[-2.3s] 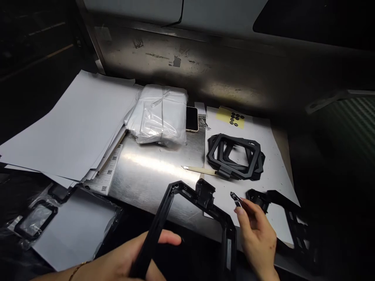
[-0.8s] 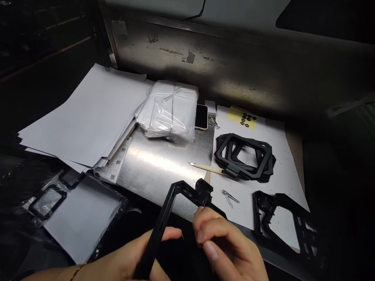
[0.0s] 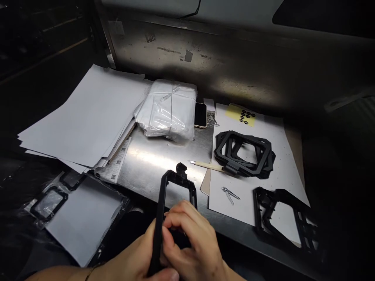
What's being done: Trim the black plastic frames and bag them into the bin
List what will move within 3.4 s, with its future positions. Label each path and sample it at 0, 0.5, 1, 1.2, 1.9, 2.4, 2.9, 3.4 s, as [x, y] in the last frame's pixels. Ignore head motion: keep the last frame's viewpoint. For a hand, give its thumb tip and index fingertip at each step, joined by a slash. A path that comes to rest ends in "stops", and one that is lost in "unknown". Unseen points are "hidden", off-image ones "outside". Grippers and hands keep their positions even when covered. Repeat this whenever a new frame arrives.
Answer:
black plastic frame: [175, 222] [178, 221] [160, 207] [157, 198] [120, 188] [181, 176] [171, 167] [165, 222]
clear plastic bag: hidden hidden hidden hidden [188, 146] [186, 155] [184, 155] [185, 169]
left hand: [180, 278]/[186, 232] [182, 269]/[181, 210] [152, 184]/[147, 170] [140, 179]/[142, 183] [137, 175]/[139, 178] [170, 158]/[172, 160] [161, 153]/[163, 155] [171, 187]/[161, 163]
right hand: [170, 229]/[168, 238] [198, 229]/[188, 200] [178, 189]/[172, 187] [173, 158]/[169, 165] [185, 136]/[188, 140] [176, 165]/[180, 162] [208, 147]/[201, 149] [201, 157]/[199, 166]

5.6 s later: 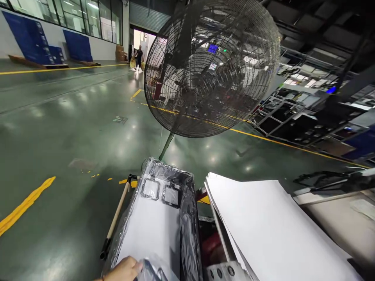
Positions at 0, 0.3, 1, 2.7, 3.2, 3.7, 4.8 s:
black plastic frame: [154, 273] outside [180, 239] hidden hidden hidden [166, 228]
clear plastic bag: [154, 270] outside [173, 253] hidden hidden hidden [166, 231]
left hand: [147, 262]/[141, 277] [143, 251]/[132, 277] [164, 231]/[168, 234] unknown

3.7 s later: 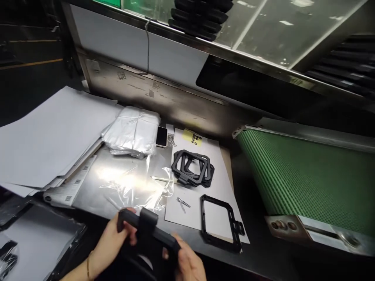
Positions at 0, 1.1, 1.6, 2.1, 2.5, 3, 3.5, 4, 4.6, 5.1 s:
black plastic frame: [148, 238] [75, 245] [73, 248] [73, 241] outside outside outside outside outside outside
clear plastic bag: [135, 187] [128, 216] [119, 221] [111, 227] [118, 210] [126, 215] [127, 214] [127, 214] [109, 214] [88, 207]
left hand: [136, 221]/[135, 212] [78, 228]/[76, 233] [74, 232]/[69, 232] [75, 223]/[64, 232] [20, 206]/[33, 211] [15, 204]/[5, 226] [33, 199]/[15, 223] [41, 196]/[33, 215] [16, 232]/[44, 211] [23, 254]/[34, 250]
right hand: [183, 244]/[163, 249] [83, 245]/[88, 245] [73, 240]/[83, 240] [77, 223]/[84, 224] [121, 188]/[126, 196] [112, 197]/[118, 201] [110, 197]/[118, 202] [112, 197]/[118, 201] [92, 190]/[101, 196] [63, 242]/[57, 238]

